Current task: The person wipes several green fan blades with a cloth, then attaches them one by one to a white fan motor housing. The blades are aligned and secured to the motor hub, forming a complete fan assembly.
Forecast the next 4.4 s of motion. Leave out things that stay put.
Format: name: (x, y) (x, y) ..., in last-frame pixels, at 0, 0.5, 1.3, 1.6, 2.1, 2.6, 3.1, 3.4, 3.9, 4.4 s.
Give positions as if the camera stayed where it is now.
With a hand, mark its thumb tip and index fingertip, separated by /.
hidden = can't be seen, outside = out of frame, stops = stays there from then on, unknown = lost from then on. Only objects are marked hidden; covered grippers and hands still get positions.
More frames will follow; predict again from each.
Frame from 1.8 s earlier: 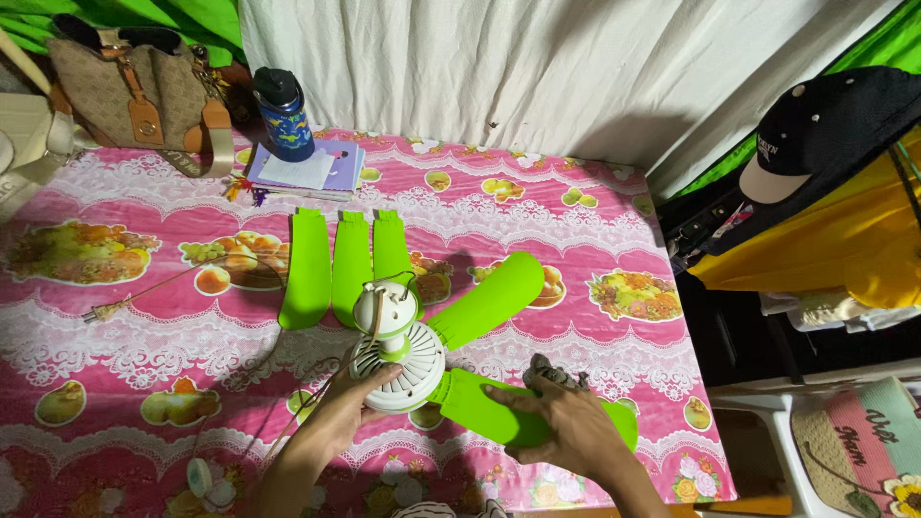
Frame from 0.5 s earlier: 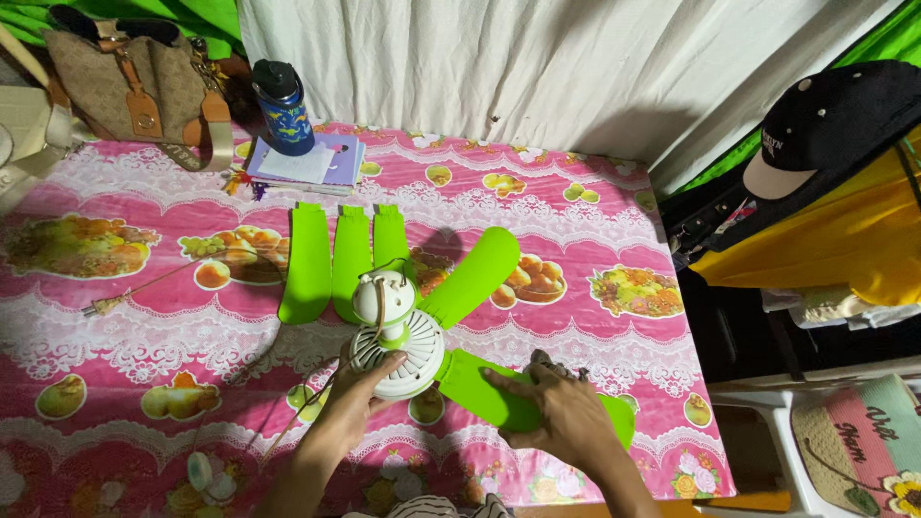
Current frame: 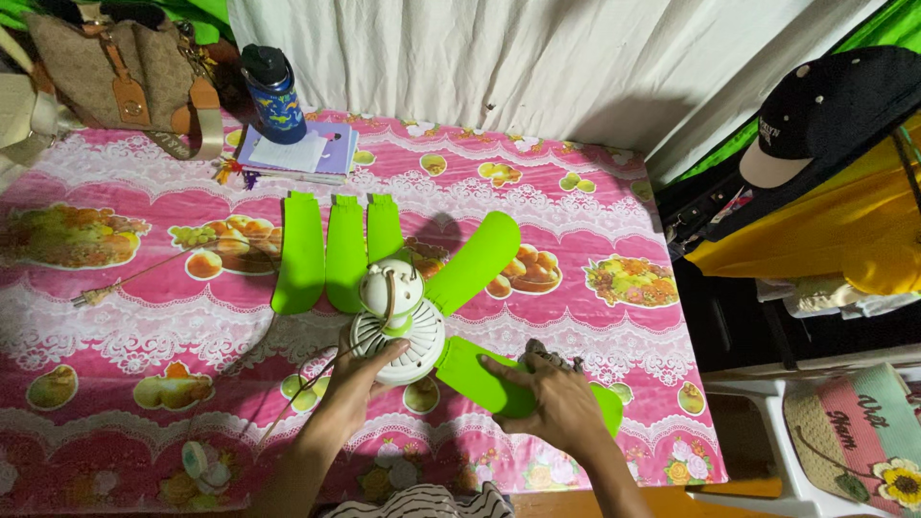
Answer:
white fan motor housing with two green blades: (397, 338) (400, 331) (403, 320) (417, 326) (398, 337) (355, 331) (320, 323) (296, 321) (316, 320) (358, 324)
dark gray cloth: (550, 358) (550, 358) (531, 345) (510, 274) (449, 321) (361, 330) (308, 324) (321, 337) (326, 344) (416, 341)
left hand: (403, 350)/(374, 321) (410, 340)/(365, 321) (420, 327)/(366, 310) (430, 340)/(395, 312) (410, 352)/(373, 314) (364, 346)/(327, 310) (325, 341)/(297, 306) (306, 337)/(279, 309) (326, 338)/(306, 314) (365, 338)/(355, 322)
right hand: (499, 429)/(484, 357) (558, 357)/(570, 326) (504, 403)/(494, 369) (467, 343)/(473, 301) (450, 359)/(454, 329) (414, 357)/(418, 327) (398, 353)/(400, 325) (424, 368)/(431, 328) (431, 381)/(429, 340) (445, 372)/(440, 339)

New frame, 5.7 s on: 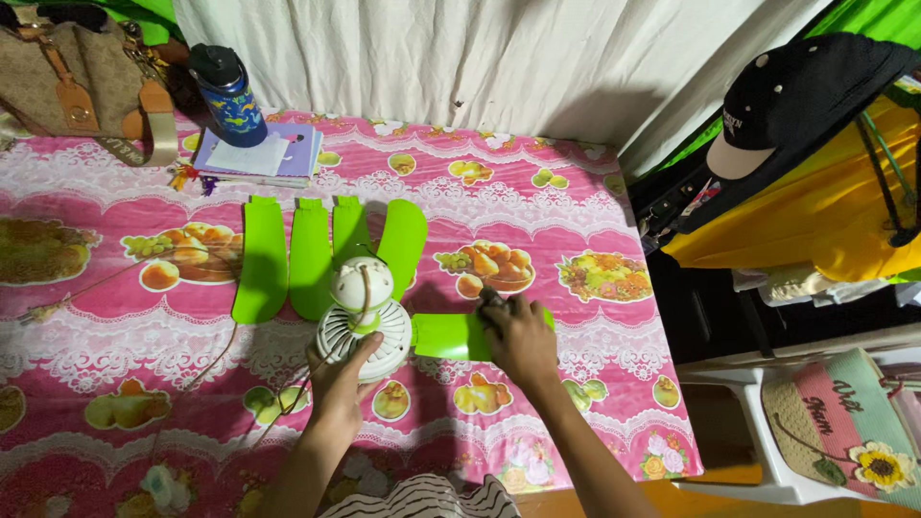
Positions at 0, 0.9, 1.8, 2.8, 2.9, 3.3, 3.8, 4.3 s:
white fan motor housing with two green blades: (364, 331) (311, 331) (332, 330) (360, 327) (362, 328) (373, 333) (378, 338) (350, 336)
dark gray cloth: (494, 307) (414, 317) (404, 332) (543, 333) (542, 333) (535, 339) (515, 352) (571, 353)
left hand: (378, 345)/(335, 330) (321, 342)/(281, 327) (340, 341)/(302, 322) (369, 336)/(349, 324) (370, 337)/(349, 326) (382, 342)/(370, 333) (387, 349)/(374, 340) (355, 352)/(342, 333)
right hand: (489, 331)/(484, 310) (405, 337)/(404, 313) (397, 365)/(395, 337) (547, 323)/(562, 302) (551, 320)/(569, 302) (550, 317)/(558, 323) (531, 337)/(538, 327) (567, 334)/(557, 312)

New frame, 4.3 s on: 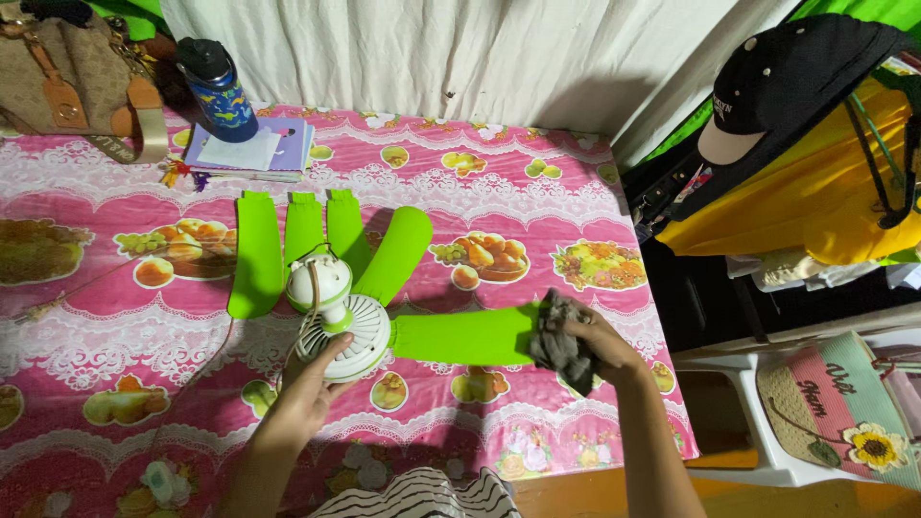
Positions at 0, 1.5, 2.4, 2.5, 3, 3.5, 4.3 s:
white fan motor housing with two green blades: (343, 329) (356, 343) (360, 340) (373, 345) (336, 329) (343, 322) (283, 341)
dark gray cloth: (563, 341) (462, 386) (494, 394) (472, 389) (544, 383) (526, 353) (505, 352)
left hand: (347, 344)/(335, 326) (351, 356)/(344, 323) (360, 356)/(343, 322) (369, 359)/(345, 318) (337, 344)/(321, 319) (354, 335)/(335, 323) (290, 357)/(280, 339)
right hand: (558, 323)/(549, 301) (456, 380)/(439, 355) (477, 398)/(478, 380) (458, 389)/(456, 363) (533, 375)/(522, 356) (542, 334)/(539, 327) (512, 377)/(518, 338)

